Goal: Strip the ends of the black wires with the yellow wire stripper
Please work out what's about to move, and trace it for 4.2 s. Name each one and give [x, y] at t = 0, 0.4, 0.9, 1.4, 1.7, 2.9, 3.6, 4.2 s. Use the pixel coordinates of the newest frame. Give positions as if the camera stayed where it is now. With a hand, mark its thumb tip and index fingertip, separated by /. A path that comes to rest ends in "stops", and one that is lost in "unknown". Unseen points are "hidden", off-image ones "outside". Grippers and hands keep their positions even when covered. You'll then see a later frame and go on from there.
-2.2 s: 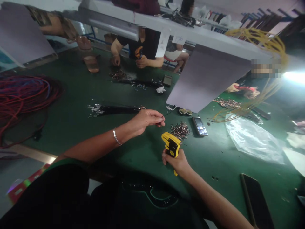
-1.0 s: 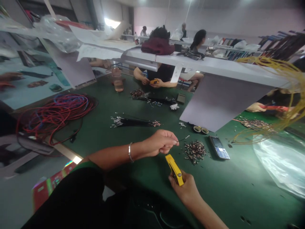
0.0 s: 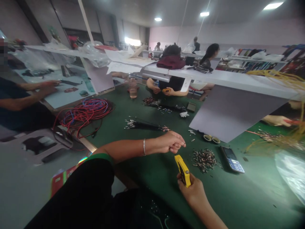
yellow and black wire stripper: [184, 172] [184, 175] [185, 175] [184, 177] [182, 182] [194, 173] stops
thin black wire: [184, 146] [184, 146] [185, 144] [183, 143] [178, 131] [187, 131] [190, 137] [188, 136]
left hand: [185, 146]/[183, 145] [185, 148]/[183, 147] [185, 146]/[183, 145] [182, 143]/[180, 141] [177, 131]/[176, 131] [186, 131]/[186, 132] [189, 138]/[187, 138] [189, 138]/[187, 137]
right hand: [179, 179]/[177, 179] [179, 181]/[177, 181] [179, 181]/[177, 181] [179, 184]/[177, 183] [179, 191]/[176, 187] [185, 181]/[182, 173] stops

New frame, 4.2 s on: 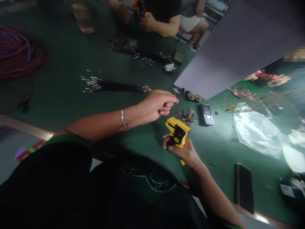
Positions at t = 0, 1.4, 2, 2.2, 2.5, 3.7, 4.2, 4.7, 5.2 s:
yellow and black wire stripper: [178, 137] [175, 136] [171, 136] [164, 133] [162, 131] [167, 135] [157, 141] [158, 144] [158, 144]
thin black wire: [178, 101] [177, 98] [177, 96] [177, 95] [176, 92] [168, 83] [173, 86] [185, 105] [186, 123]
left hand: [178, 102]/[176, 102] [176, 100]/[175, 99] [176, 98]/[177, 97] [176, 96]/[177, 96] [176, 94]/[176, 94] [168, 85]/[168, 85] [172, 88]/[172, 90] [184, 106]/[183, 108] [190, 123]/[187, 123]
right hand: [167, 146]/[164, 138] [165, 146]/[164, 141] [163, 143]/[162, 142] [161, 141]/[161, 142] [160, 140]/[163, 142] [170, 142]/[171, 139] [163, 146]/[163, 137] [171, 138]/[168, 132] [172, 138]/[167, 138]

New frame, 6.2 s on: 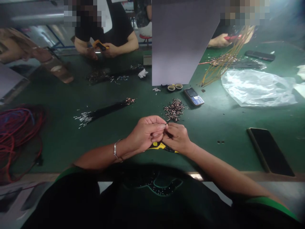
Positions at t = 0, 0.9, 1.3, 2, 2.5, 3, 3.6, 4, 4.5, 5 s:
yellow and black wire stripper: [159, 146] [159, 146] [159, 146] [159, 146] [159, 146] [154, 143] [160, 140] [173, 126] [173, 123] [170, 124]
thin black wire: [166, 125] [166, 122] [163, 117] [156, 108] [157, 111] [146, 103] [140, 97] [136, 95] [139, 97] [143, 101]
left hand: [168, 127]/[165, 127] [166, 126]/[164, 126] [163, 120]/[163, 121] [155, 107]/[155, 107] [161, 112]/[161, 116] [149, 101]/[149, 104] [139, 95]/[140, 98] [136, 93]/[137, 97] [140, 96]/[141, 100] [144, 99]/[144, 102]
right hand: [164, 132]/[170, 140] [166, 131]/[170, 140] [166, 129]/[165, 136] [163, 129]/[161, 132] [166, 126]/[164, 129] [157, 142]/[156, 131] [166, 145]/[160, 137] [179, 138]/[167, 130] [170, 139]/[161, 128] [166, 141]/[158, 129]

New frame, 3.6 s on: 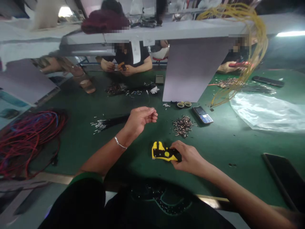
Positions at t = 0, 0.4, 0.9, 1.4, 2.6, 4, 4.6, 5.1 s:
yellow and black wire stripper: [167, 153] [181, 141] [180, 138] [176, 139] [175, 139] [176, 142] [167, 145] [167, 148]
thin black wire: [154, 111] [151, 110] [153, 112] [157, 115] [158, 116] [159, 114] [157, 113] [159, 116]
left hand: [154, 109]/[154, 112] [152, 107]/[152, 111] [154, 110]/[154, 114] [157, 113]/[157, 116] [159, 114]/[159, 118] [157, 114]/[160, 114] [158, 114]/[158, 115] [158, 119]/[158, 119]
right hand: [174, 159]/[169, 150] [189, 154]/[177, 144] [180, 153]/[172, 141] [176, 155]/[169, 142] [171, 150]/[168, 141] [169, 149]/[169, 143] [167, 152]/[165, 151] [167, 156]/[164, 154]

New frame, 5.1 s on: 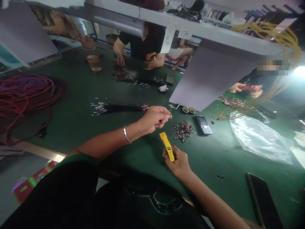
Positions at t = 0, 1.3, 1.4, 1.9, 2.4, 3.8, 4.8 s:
yellow and black wire stripper: [168, 148] [165, 144] [167, 143] [174, 140] [176, 140] [166, 147] [163, 158]
thin black wire: [171, 115] [169, 118] [168, 117] [166, 115] [169, 116] [160, 102] [173, 118]
left hand: [168, 117]/[169, 117] [168, 119]/[168, 118] [167, 119]/[167, 118] [167, 119]/[167, 117] [168, 118]/[168, 117] [158, 106]/[160, 103] [172, 120]/[172, 119]
right hand: [166, 155]/[163, 153] [165, 153]/[162, 148] [166, 152]/[163, 148] [170, 151]/[170, 146] [170, 148]/[170, 144] [170, 155]/[166, 146] [170, 136]/[166, 136]

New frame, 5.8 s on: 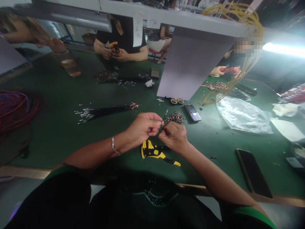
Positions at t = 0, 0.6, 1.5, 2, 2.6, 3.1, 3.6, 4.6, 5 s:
yellow and black wire stripper: [158, 153] [158, 153] [158, 153] [158, 153] [157, 152] [167, 143] [189, 134] [183, 122] [183, 122]
thin black wire: [163, 122] [163, 123] [156, 110] [157, 111] [153, 107] [153, 108] [159, 113] [163, 118] [162, 122]
left hand: [161, 126]/[162, 123] [162, 127]/[162, 125] [155, 115]/[155, 112] [157, 114]/[157, 112] [153, 106]/[153, 105] [153, 107]/[152, 103] [157, 111]/[156, 109] [161, 117]/[159, 115] [163, 118]/[161, 118]
right hand: [165, 130]/[165, 137] [165, 131]/[166, 138] [176, 124]/[174, 118] [164, 128]/[164, 131] [162, 161]/[160, 143] [172, 151]/[171, 141] [188, 147]/[181, 134] [179, 140]/[172, 125] [177, 138]/[173, 123]

